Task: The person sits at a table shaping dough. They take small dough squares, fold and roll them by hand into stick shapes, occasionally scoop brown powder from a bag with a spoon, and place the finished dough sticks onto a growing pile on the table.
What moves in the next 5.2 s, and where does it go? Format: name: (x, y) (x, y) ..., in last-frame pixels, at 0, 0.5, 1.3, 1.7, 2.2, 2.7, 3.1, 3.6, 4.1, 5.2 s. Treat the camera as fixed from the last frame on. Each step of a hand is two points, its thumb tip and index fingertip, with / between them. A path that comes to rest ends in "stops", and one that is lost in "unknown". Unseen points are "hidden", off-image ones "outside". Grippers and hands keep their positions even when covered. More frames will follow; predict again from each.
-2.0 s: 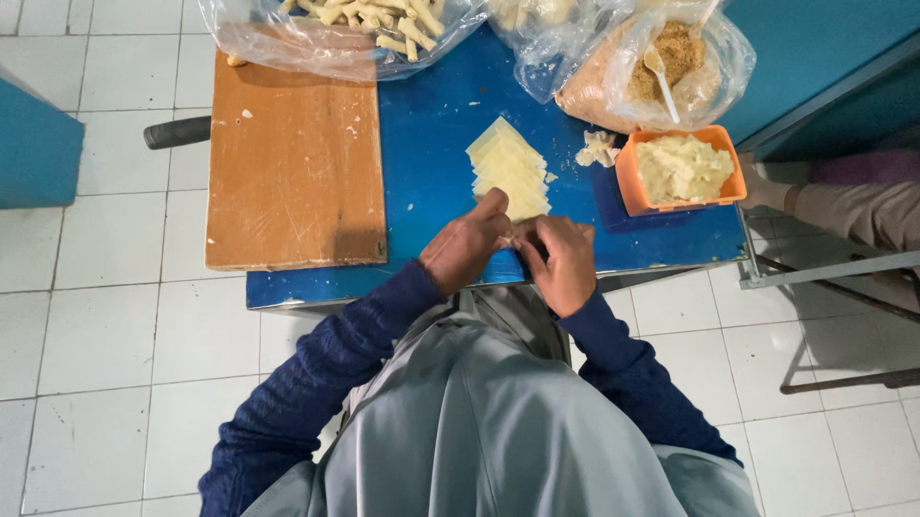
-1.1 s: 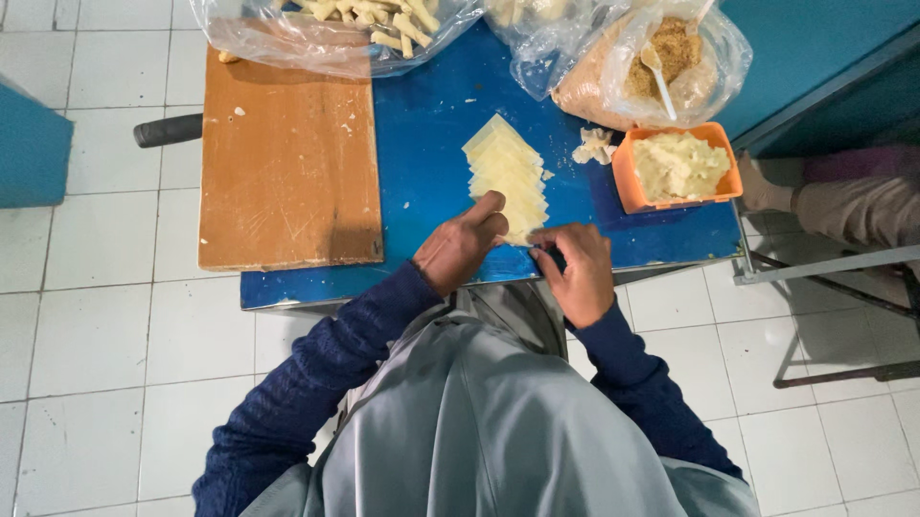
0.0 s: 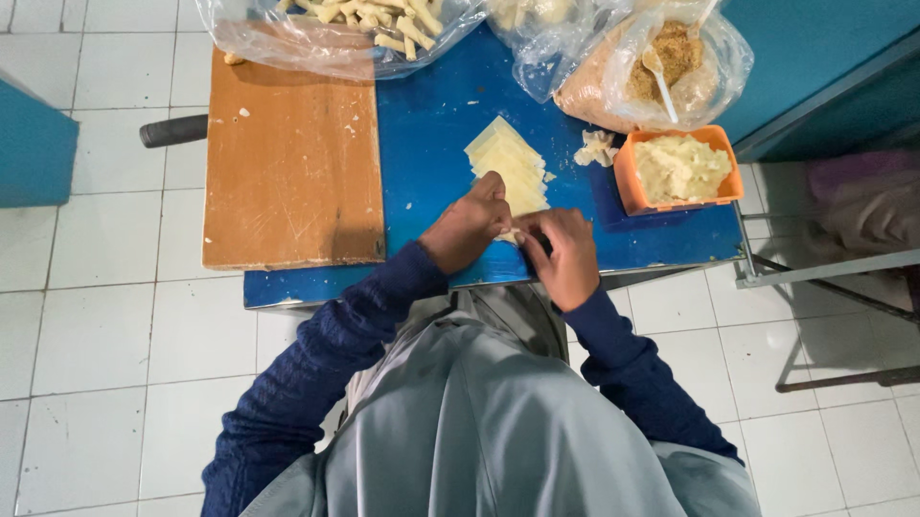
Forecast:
small dough square: (510, 234) (509, 231) (504, 230) (507, 235) (507, 232) (511, 225) (513, 217) (511, 203) (538, 170) hidden
left hand: (501, 224)/(500, 226) (505, 223)/(503, 217) (501, 236)/(501, 217) (493, 245)/(501, 222) (485, 273)/(505, 235) (500, 270)/(507, 240) (503, 259)/(520, 232) (505, 266)/(513, 243) (513, 264)/(520, 241) (473, 226)/(455, 192)
right hand: (522, 237)/(522, 231) (517, 237)/(516, 231) (517, 237)/(520, 233) (529, 253)/(523, 233) (539, 248)/(521, 222) (539, 232)/(519, 204) (541, 236)/(518, 203) (534, 212)/(518, 169) (554, 174)/(550, 155) outside

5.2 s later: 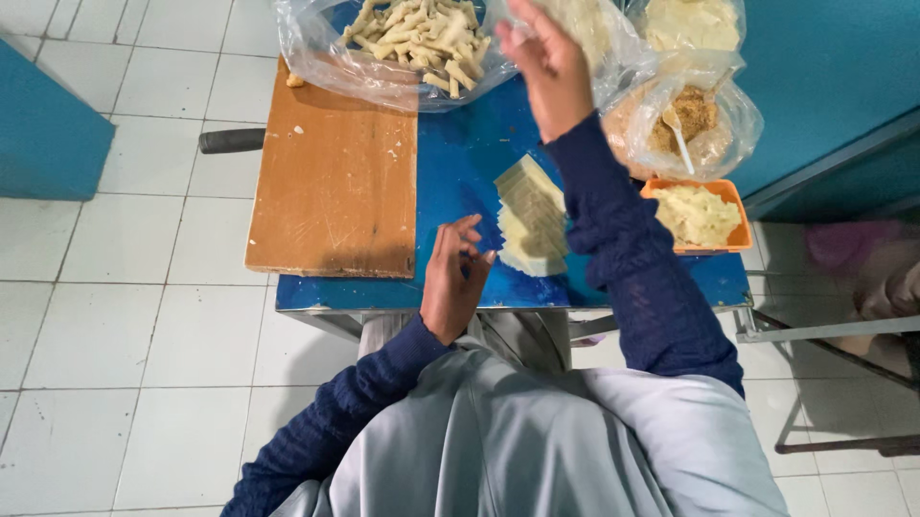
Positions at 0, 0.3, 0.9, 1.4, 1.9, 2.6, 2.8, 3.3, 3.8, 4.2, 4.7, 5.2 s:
white plastic spoon: (678, 136) (678, 136) (667, 137) (678, 154) (694, 155) (621, 219) (562, 259) (558, 263) (694, 179) (676, 137) stops
left hand: (491, 254)/(478, 220) (496, 262)/(494, 239) (508, 260)/(497, 246) (508, 259)/(503, 251) (502, 257)/(509, 250) (503, 258)/(502, 238) (506, 255)/(502, 233) (515, 252)/(511, 232) (513, 273)/(517, 243) (513, 276)/(523, 245) (513, 283)/(522, 251) (521, 284)/(524, 254)
right hand: (495, 20)/outside (695, 100)/(689, 96) (674, 162)/(692, 159) (705, 171)/(704, 173) (727, 176)/(725, 167) (657, 240)/(652, 232) (598, 270)/(594, 263) (601, 276)/(590, 267) (730, 212)/(728, 203) (599, 249)/(598, 242) (562, 269)/(564, 262) (545, 265)/(544, 259)

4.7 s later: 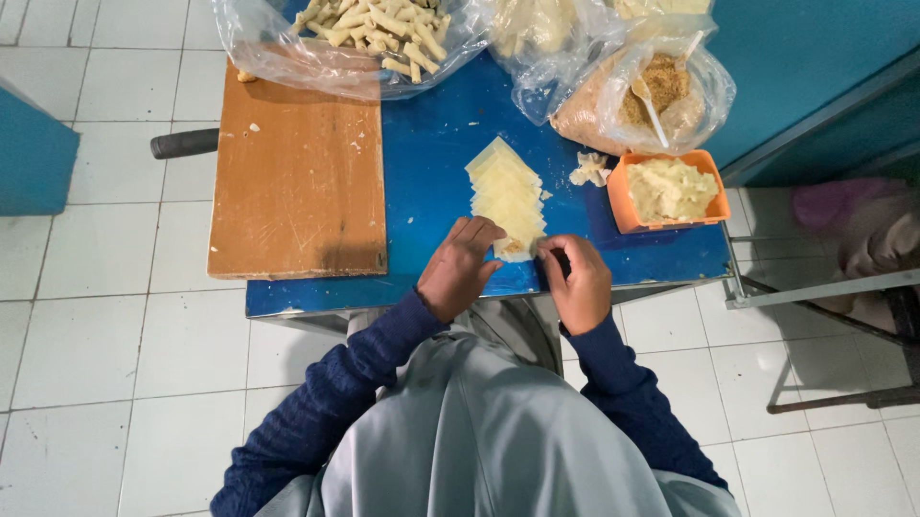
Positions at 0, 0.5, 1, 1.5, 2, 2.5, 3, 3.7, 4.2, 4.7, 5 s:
white plastic spoon: (650, 109) (650, 109) (650, 109) (650, 109) (650, 109) (650, 109) (650, 109) (654, 112) (658, 106) (652, 130) (665, 125)
small dough square: (516, 246) (510, 246) (509, 237) (508, 240) (511, 236) (506, 220) (508, 201) hidden hidden hidden hidden
left hand: (496, 269)/(502, 236) (504, 270)/(505, 239) (502, 235)/(500, 232) (504, 236)/(502, 232) (499, 224)/(500, 219) (489, 269)/(506, 241) (494, 272)/(516, 242) (489, 275)/(514, 244) (486, 271)/(510, 244) stops
right hand: (545, 251)/(546, 244) (527, 249)/(526, 243) (523, 241)/(514, 231) (512, 245)/(518, 235) (534, 251)/(521, 229) (537, 227)/(516, 196) (511, 199)/(502, 151) (674, 106)/(682, 113) (673, 113)/(682, 116) (672, 137)/(674, 136) (689, 134)/(692, 135)

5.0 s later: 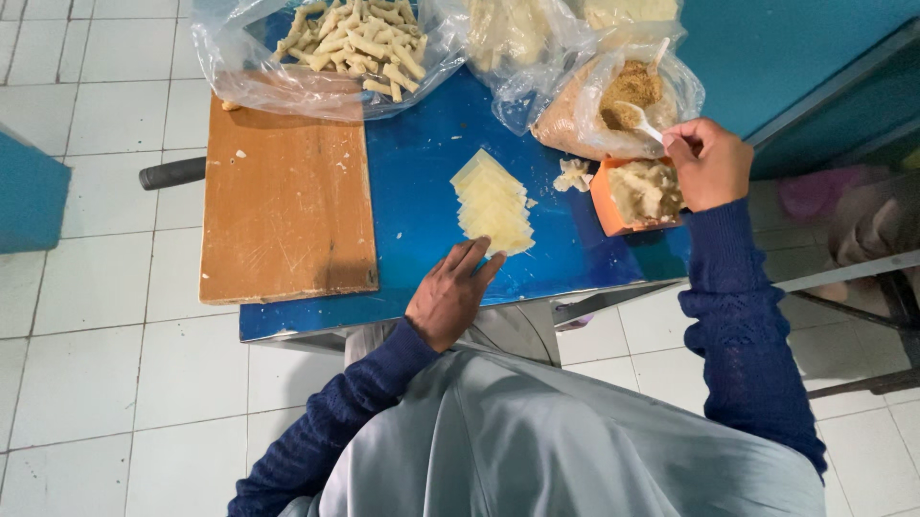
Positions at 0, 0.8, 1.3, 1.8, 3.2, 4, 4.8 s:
white plastic spoon: (645, 128) (562, 206) (526, 237) (525, 241) (633, 106) stops
left hand: (473, 281)/(499, 253) (478, 256)/(464, 237) (474, 250)/(464, 241) (474, 242)/(472, 243) (491, 266)/(494, 233) (493, 233)/(494, 230) (495, 237)/(492, 228)
right hand: (670, 135)/(672, 136) (593, 218)/(585, 212) (549, 242)/(548, 238) (558, 251)/(550, 244) (529, 250)/(526, 229) (513, 230)/(516, 222) (508, 238)/(511, 228)

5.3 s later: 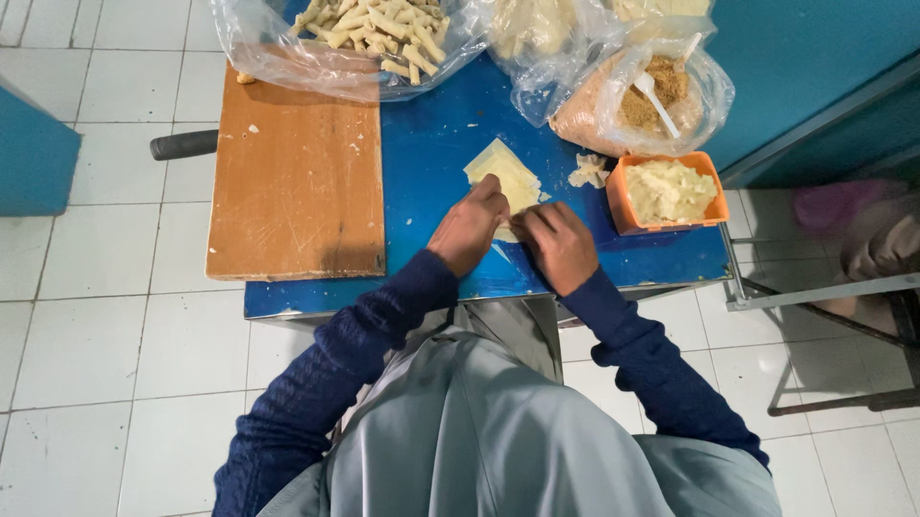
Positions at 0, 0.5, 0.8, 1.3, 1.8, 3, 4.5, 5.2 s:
white plastic spoon: (657, 103) (657, 103) (657, 103) (657, 103) (652, 101) (669, 91) (671, 127) (536, 224)
small dough square: (507, 228) (504, 204) (502, 201) hidden hidden hidden hidden hidden
left hand: (502, 217)/(502, 212) (501, 264)/(508, 235) (501, 266)/(508, 233) (519, 286)/(524, 232) (470, 288)/(460, 229) (473, 223)/(465, 226) (485, 225)/(483, 217) (481, 223)/(478, 202)
right hand: (518, 229)/(521, 219) (533, 210)/(511, 178) (512, 207)/(498, 174) (479, 4)/outside (674, 119)/(665, 107) (700, 96)/(701, 97) (705, 151)/(705, 145) (572, 232)/(574, 227)

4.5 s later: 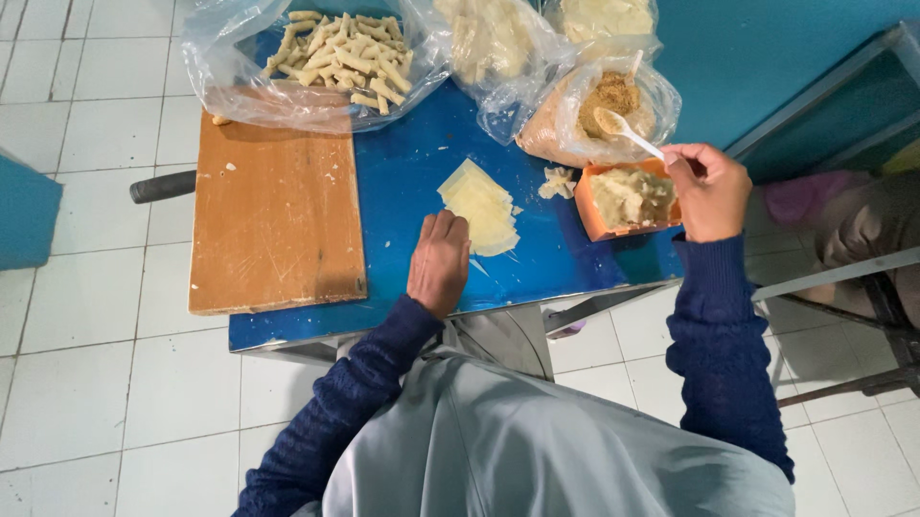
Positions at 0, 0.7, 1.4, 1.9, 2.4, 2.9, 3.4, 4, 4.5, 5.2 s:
white plastic spoon: (634, 136) (515, 238) (609, 184) (612, 127) stops
left hand: (465, 243)/(463, 235) (462, 241)/(457, 220) (479, 248)/(470, 218) (473, 265)/(477, 231) (472, 277)/(481, 245) (473, 277)/(482, 245) (480, 265)/(484, 235) (480, 232)/(480, 229) (477, 241)/(480, 235) (476, 225)/(476, 228)
right hand: (668, 157)/(667, 151) (550, 243)/(551, 238) (648, 206)/(650, 204) (543, 227)/(533, 216) (519, 238)/(517, 230) (515, 236)/(524, 232) (510, 244)/(496, 231) (498, 229)/(496, 224) (497, 237)/(497, 227) (496, 239)/(495, 225)

